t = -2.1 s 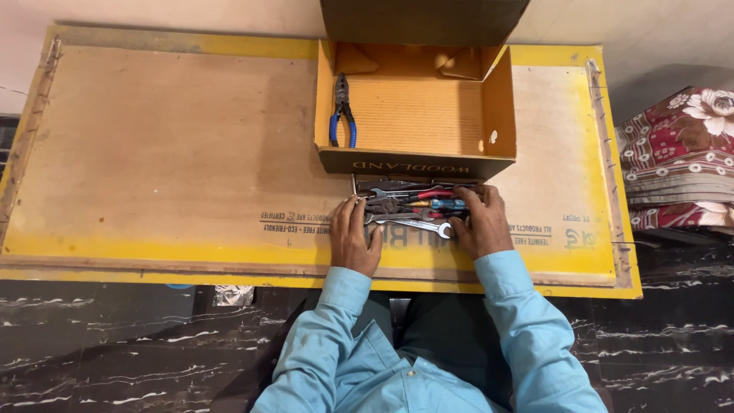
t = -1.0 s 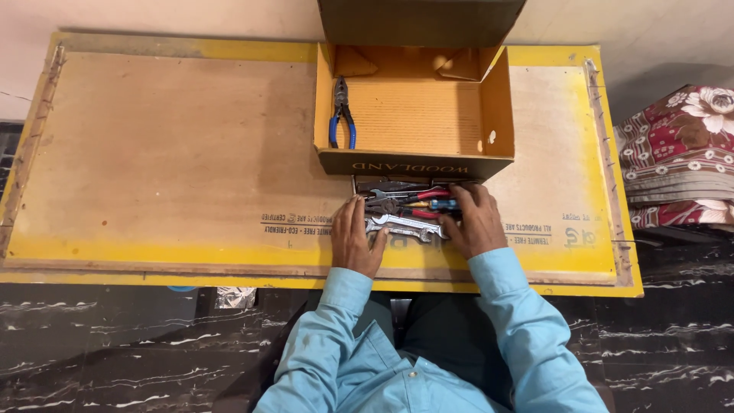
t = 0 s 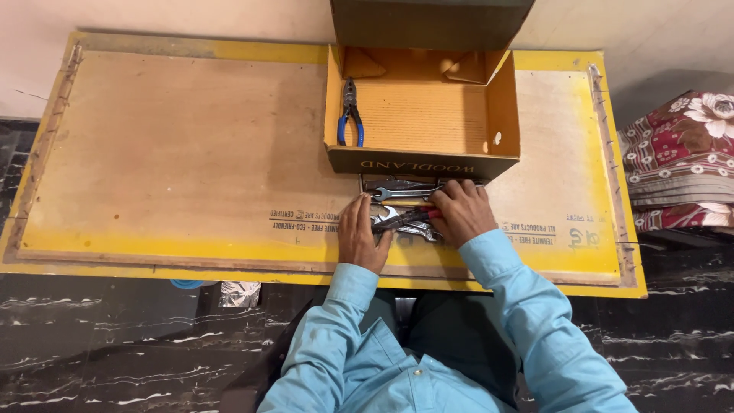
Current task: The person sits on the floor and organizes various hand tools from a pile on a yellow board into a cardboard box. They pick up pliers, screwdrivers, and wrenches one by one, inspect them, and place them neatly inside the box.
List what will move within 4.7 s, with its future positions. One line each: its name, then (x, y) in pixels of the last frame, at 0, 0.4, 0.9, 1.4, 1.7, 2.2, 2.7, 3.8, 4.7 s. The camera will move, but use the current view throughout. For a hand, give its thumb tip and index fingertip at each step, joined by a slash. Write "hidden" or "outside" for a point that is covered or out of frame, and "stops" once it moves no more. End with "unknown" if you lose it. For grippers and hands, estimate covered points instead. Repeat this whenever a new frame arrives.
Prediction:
red-handled pliers: (411, 216) (407, 218) (404, 218) (421, 188) (434, 178) (424, 223) (428, 244) (424, 272) (415, 261)
left hand: (391, 232)/(366, 194) (389, 233)/(366, 195) (390, 230)/(358, 193) (394, 234)/(361, 196) (393, 233)/(360, 196) (396, 224)/(413, 209) (416, 231)/(437, 216) (423, 248)/(444, 241) (372, 208)/(417, 192)
right hand: (435, 218)/(434, 198) (431, 212)/(425, 204) (420, 218)/(417, 208) (424, 195)/(427, 182) (438, 188)/(433, 171) (431, 227)/(415, 217) (441, 244)/(423, 226) (452, 270)/(436, 243) (422, 291)/(413, 290)

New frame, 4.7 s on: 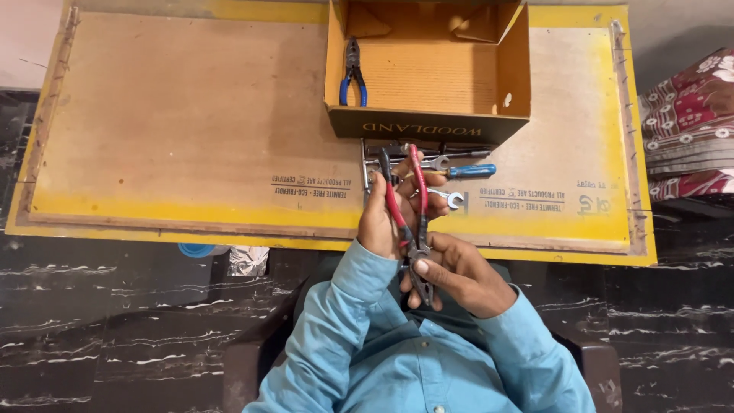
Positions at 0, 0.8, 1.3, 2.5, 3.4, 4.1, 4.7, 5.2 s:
red-handled pliers: (413, 229) (413, 229) (420, 225) (424, 216) (430, 87) (389, 82) (382, 87) (380, 93)
left hand: (368, 174)/(417, 156) (401, 179)/(402, 187) (404, 184)/(412, 177) (394, 180)/(429, 176) (396, 143)/(395, 117) (388, 121)/(388, 105) (386, 125)/(387, 106) (388, 128)/(389, 107)
right hand: (420, 260)/(410, 258) (430, 240)/(408, 265) (449, 230)/(408, 248) (440, 231)/(418, 232) (444, 104)/(435, 99) (394, 99)/(398, 98) (382, 115)/(392, 110) (383, 122)/(402, 99)

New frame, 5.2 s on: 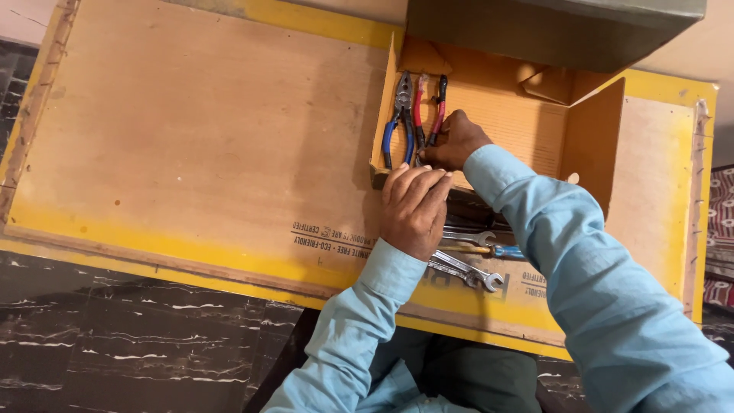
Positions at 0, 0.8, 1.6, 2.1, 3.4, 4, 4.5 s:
blue-handled screwdriver with yellow shaft: (490, 250) (490, 250) (488, 255) (492, 260) (459, 328) (457, 331) (461, 337)
left hand: (441, 195)/(450, 175) (434, 210)/(450, 178) (420, 268)/(416, 237) (422, 266)/(415, 233) (435, 266)/(454, 253) (450, 275)/(455, 265) (471, 299)/(457, 281)
right hand: (423, 155)/(449, 129) (516, 223)/(512, 198) (520, 281)/(534, 260) (528, 278)/(533, 262) (496, 388)/(449, 360) (487, 378)/(455, 384) (472, 383)/(450, 359)

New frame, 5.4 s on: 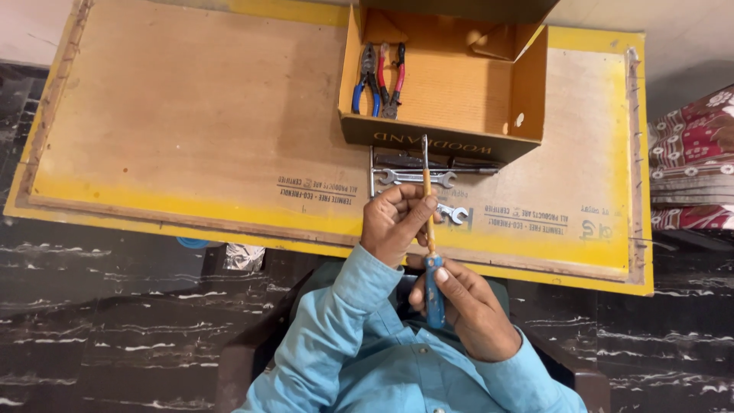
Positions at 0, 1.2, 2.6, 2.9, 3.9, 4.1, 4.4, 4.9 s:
blue-handled screwdriver with yellow shaft: (431, 241) (437, 247) (486, 109) (478, 111) (491, 90) (493, 85) (496, 95) (496, 95)
left hand: (433, 200)/(435, 196) (437, 200)/(447, 195) (486, 204)/(514, 197) (476, 185)/(501, 183) (443, 118)/(449, 121) (444, 114)/(450, 119) (447, 108)/(452, 112) (426, 133)/(443, 121)
right hand: (442, 268)/(413, 264) (443, 276)/(430, 252) (474, 111)/(490, 88) (472, 127)/(485, 99) (486, 130)/(489, 109) (471, 116)/(487, 102) (471, 111)/(481, 104) (500, 159)/(510, 128)

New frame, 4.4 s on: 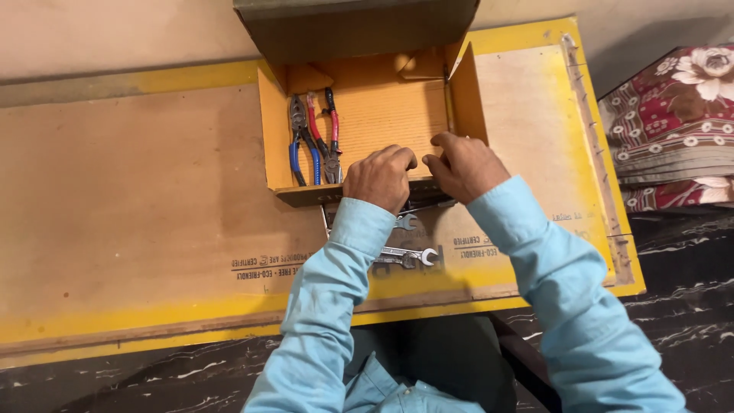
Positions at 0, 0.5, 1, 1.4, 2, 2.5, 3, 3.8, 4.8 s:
metal T-handle socket wrench: (416, 208) (416, 208) (416, 208) (385, 224) (385, 229) (388, 250) (400, 293) (429, 303) (395, 301)
left hand: (400, 162)/(406, 163) (381, 201)/(396, 186) (334, 252)/(318, 228) (330, 248)/(319, 228) (325, 248)/(318, 231) (324, 247)/(323, 232) (345, 256)/(349, 243) (373, 267)/(378, 255) (343, 260)/(349, 248)
right hand: (427, 158)/(437, 145) (468, 215)/(470, 185) (455, 223)/(459, 198) (449, 220)/(454, 200) (432, 221)/(430, 213) (449, 255)/(448, 243) (438, 341)/(431, 319) (465, 339)/(482, 330) (438, 343)/(434, 321)

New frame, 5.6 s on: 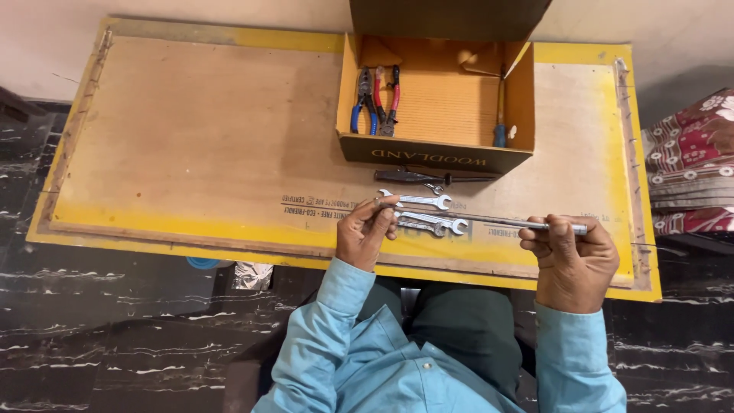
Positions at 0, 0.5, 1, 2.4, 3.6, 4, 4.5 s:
metal T-handle socket wrench: (476, 218) (455, 224) (446, 227) (435, 85) hidden hidden hidden
left hand: (390, 212)/(396, 198) (397, 216)/(398, 203) (382, 200)/(389, 194) (405, 89)/(402, 92) (390, 74)/(383, 73) (388, 77)/(381, 76) (390, 85)/(384, 87)
right hand: (563, 224)/(556, 222) (529, 224)/(519, 229) (497, 245)/(494, 237) (469, 92)/(468, 88) (461, 79)/(456, 74) (459, 81)/(456, 74) (450, 101)/(452, 100)

